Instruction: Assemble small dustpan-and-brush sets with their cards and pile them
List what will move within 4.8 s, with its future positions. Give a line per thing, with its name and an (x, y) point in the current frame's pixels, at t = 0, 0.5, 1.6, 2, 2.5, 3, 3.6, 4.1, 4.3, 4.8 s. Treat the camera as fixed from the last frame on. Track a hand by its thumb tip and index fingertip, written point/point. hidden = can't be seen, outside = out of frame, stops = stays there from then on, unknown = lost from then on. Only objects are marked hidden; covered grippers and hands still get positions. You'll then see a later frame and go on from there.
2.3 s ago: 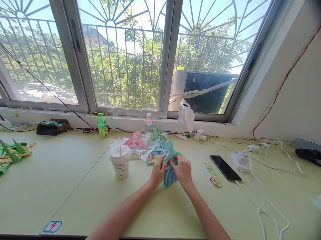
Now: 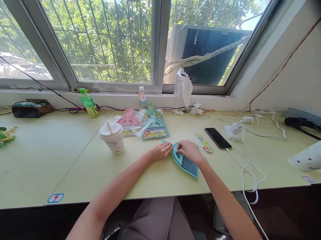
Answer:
teal dustpan: (185, 162) (178, 154) (165, 132) (165, 132) (165, 131) (167, 128) (169, 131) (168, 132) (166, 136) (170, 131)
teal hand brush: (186, 162) (178, 154) (165, 133) (165, 133) (164, 131) (166, 128) (168, 131) (167, 132) (165, 136) (169, 131)
yellow printed label card: (204, 143) (204, 143) (197, 147) (180, 142) (173, 139) (177, 136) (179, 136) (177, 137) (177, 140) (178, 136)
clear plastic bag: (145, 126) (145, 126) (145, 126) (145, 126) (145, 126) (145, 126) (146, 122) (147, 121) (148, 121) (150, 118)
left hand: (170, 150)/(175, 151) (168, 142)/(171, 135) (160, 133)/(158, 128) (162, 134)/(158, 129) (164, 138)/(158, 129) (155, 129)/(156, 127) (141, 130)/(146, 129) (149, 133)/(150, 131) (148, 133)/(148, 131) (146, 128)/(149, 127)
right hand: (178, 151)/(179, 151) (176, 143)/(178, 143) (197, 143)/(199, 141) (185, 136)/(185, 134) (176, 131)/(182, 128) (171, 135)/(172, 133) (173, 135)/(176, 133) (173, 136)/(174, 134) (174, 138)/(173, 135) (176, 135)/(176, 133)

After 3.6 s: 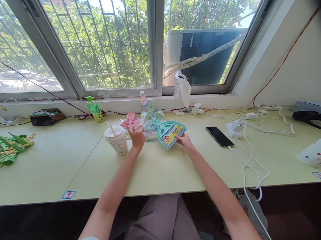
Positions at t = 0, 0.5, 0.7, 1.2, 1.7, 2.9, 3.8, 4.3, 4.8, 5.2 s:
clear plastic bag: (146, 124) (148, 123) (149, 123) (149, 120) (154, 117) (160, 118) (165, 121) stops
left hand: (142, 131)/(148, 131) (150, 134)/(151, 133) (149, 134)/(150, 132) (147, 130)/(150, 128) (148, 125)/(145, 121) (164, 134)/(161, 130) (166, 139)/(158, 129) (163, 137)/(154, 127) (159, 135)/(152, 128) (163, 135)/(154, 127)
right hand: (174, 135)/(176, 134) (174, 136)/(175, 134) (174, 138)/(174, 136) (176, 135)/(177, 133) (172, 135)/(172, 133) (173, 134)/(174, 133) (180, 129)/(178, 130) (175, 133)/(176, 130) stops

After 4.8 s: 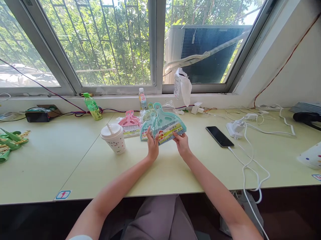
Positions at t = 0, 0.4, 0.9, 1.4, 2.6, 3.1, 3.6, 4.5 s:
teal dustpan: (168, 124) (168, 124) (167, 124) (168, 124) (165, 124) (157, 122) (158, 124) (159, 127)
teal hand brush: (167, 124) (167, 124) (165, 124) (167, 124) (164, 124) (157, 122) (158, 124) (159, 127)
yellow printed label card: (170, 132) (170, 132) (167, 131) (170, 131) (166, 130) (160, 129) (160, 131) (161, 134)
clear plastic bag: (163, 119) (164, 120) (163, 120) (166, 122) (165, 126) (159, 126) (160, 127) (160, 129)
left hand: (158, 134)/(150, 126) (162, 134)/(152, 125) (159, 134)/(151, 126) (161, 132)/(161, 130) (159, 132)/(157, 128) (151, 130)/(150, 126) unknown
right hand: (173, 132)/(176, 130) (174, 132)/(176, 130) (171, 133)/(173, 128) (173, 133)/(177, 129) (173, 132)/(173, 131) (180, 133)/(174, 128) (178, 133)/(177, 134) (175, 135)/(173, 131)

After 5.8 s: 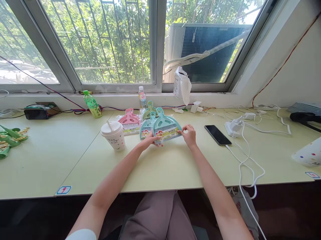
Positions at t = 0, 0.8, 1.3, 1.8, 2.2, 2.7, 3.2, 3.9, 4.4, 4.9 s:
teal dustpan: (166, 127) (169, 124) (169, 123) (166, 126) (166, 126) (189, 124) (188, 120) stops
teal hand brush: (165, 127) (169, 123) (169, 123) (166, 126) (166, 126) (189, 124) (188, 120) stops
yellow printed label card: (167, 133) (169, 131) (169, 131) (167, 133) (167, 132) (191, 128) (190, 124) stops
clear plastic bag: (166, 129) (169, 126) (169, 125) (166, 128) (166, 128) (190, 125) (188, 121) stops
teal dustpan: (147, 128) (147, 128) (147, 128) (147, 128) (147, 128) (147, 128) (147, 128) (158, 129) (153, 120) (161, 123)
teal hand brush: (148, 127) (148, 127) (148, 127) (148, 127) (148, 127) (148, 127) (148, 127) (158, 127) (153, 120) (161, 123)
yellow printed label card: (146, 134) (146, 134) (146, 134) (146, 134) (146, 134) (146, 134) (146, 134) (158, 136) (156, 127) (164, 130)
clear plastic bag: (147, 130) (147, 130) (147, 130) (147, 130) (147, 130) (147, 130) (147, 130) (158, 131) (155, 124) (157, 122)
left hand: (162, 137)/(160, 129) (168, 142)/(165, 127) (161, 131)/(160, 125) (160, 134)/(159, 130) (162, 134)/(158, 129) (142, 130)/(139, 125) (142, 130)/(140, 130) (154, 128)/(154, 126) (149, 126)/(150, 124) (152, 127)/(155, 127)
right hand: (178, 129)/(183, 132) (180, 129)/(181, 127) (179, 128)/(181, 128) (178, 128)/(179, 127) (174, 131)/(174, 130) (196, 127)/(198, 126) (196, 121)/(198, 125) (170, 129)/(170, 128) (166, 129)/(165, 134) (169, 130)/(171, 128)

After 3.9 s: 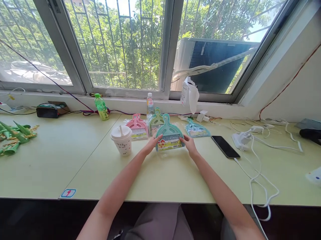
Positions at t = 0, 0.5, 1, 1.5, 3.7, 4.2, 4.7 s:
teal dustpan: (169, 136) (164, 127) (172, 131) (185, 125) (153, 126) (150, 126) (151, 127)
teal hand brush: (169, 135) (163, 127) (171, 130) (184, 124) (154, 127) stops
yellow printed label card: (169, 144) (166, 134) (175, 138) (189, 131) (176, 135) (205, 143) (207, 152)
clear plastic bag: (169, 139) (164, 131) (167, 129) hidden (134, 126) stops
bagged green dustpan-and-brush set: (156, 122) (156, 122) (156, 122) (156, 122) (156, 122) (156, 122) (169, 137)
right hand: (178, 137)/(178, 135) (175, 137)/(172, 142) (177, 137)/(179, 135) (190, 133)/(192, 131) (178, 134)/(179, 133) (205, 137)/(208, 136) (171, 144)/(173, 133)

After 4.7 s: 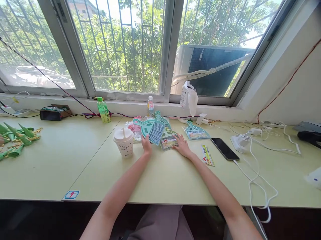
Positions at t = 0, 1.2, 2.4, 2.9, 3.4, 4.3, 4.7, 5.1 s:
teal dustpan: (152, 129) (156, 130) (172, 143) (172, 141) (160, 139) (165, 148) (165, 139) (174, 152)
teal hand brush: (153, 131) (157, 132) (176, 145) (176, 145) (183, 147) (192, 152) (186, 142) (174, 150)
bagged green dustpan-and-brush set: (169, 139) (165, 123) (166, 135) stops
left hand: (147, 135)/(147, 133) (150, 133)/(150, 132) (168, 143)/(168, 138) unknown
right hand: (172, 146)/(173, 136) (164, 134)/(171, 123) (177, 137)/(178, 138) (181, 135)/(180, 138) unknown

